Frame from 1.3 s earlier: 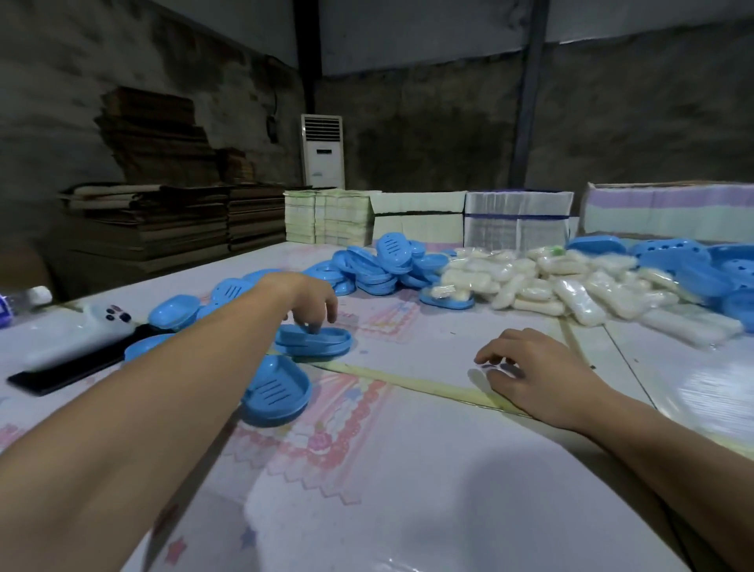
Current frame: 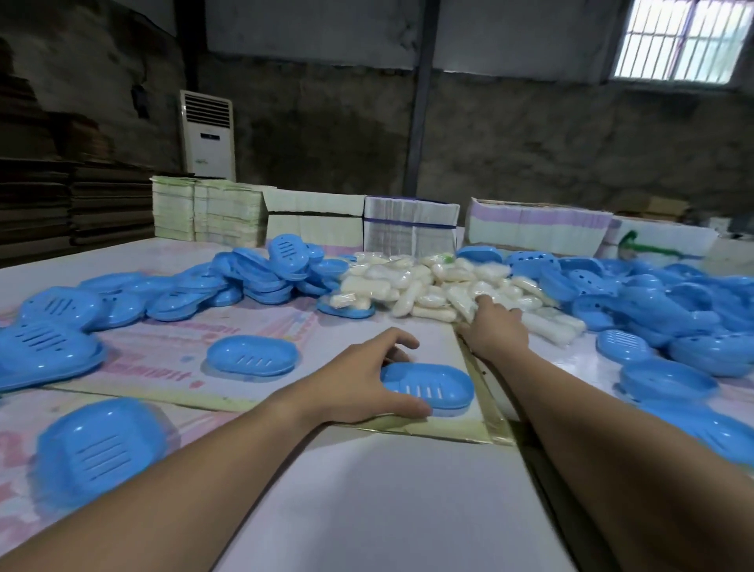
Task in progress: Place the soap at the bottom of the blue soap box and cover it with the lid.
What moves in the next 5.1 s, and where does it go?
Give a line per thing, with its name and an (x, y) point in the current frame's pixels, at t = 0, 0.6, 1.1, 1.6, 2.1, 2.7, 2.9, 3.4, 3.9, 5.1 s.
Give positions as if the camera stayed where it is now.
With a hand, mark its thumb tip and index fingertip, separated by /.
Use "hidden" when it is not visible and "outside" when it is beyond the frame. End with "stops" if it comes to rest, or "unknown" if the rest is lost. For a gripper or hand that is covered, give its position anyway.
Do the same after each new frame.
blue slotted soap box base: (426, 386) (429, 383) (428, 384) (512, 404) (507, 404) (505, 403) (501, 399) (456, 378) (477, 367) (687, 333)
wrapped white soap bar: (465, 303) (453, 310) (433, 382) (530, 403) (536, 405) (537, 403) (524, 398) (470, 378) hidden hidden
blue perforated soap box lid: hidden hidden hidden hidden outside (715, 302) (530, 319) (499, 374) (490, 362) (697, 323)
left hand: (430, 412)/(423, 351) (433, 410)/(412, 331) (437, 405)/(420, 372) (515, 428)/(489, 393) (517, 428)/(497, 393) (512, 432)/(496, 391) (508, 425)/(481, 365) (497, 411)/(471, 347) (492, 379)/(489, 327) (485, 375)/(485, 348)
right hand: (458, 320)/(479, 305) (453, 322)/(442, 295) (437, 380)/(412, 357) (501, 320)/(494, 301) outside (707, 297)/(689, 277) (570, 298)/(552, 275) (506, 401)/(487, 340) (496, 386)/(486, 322) (677, 341)/(701, 300)

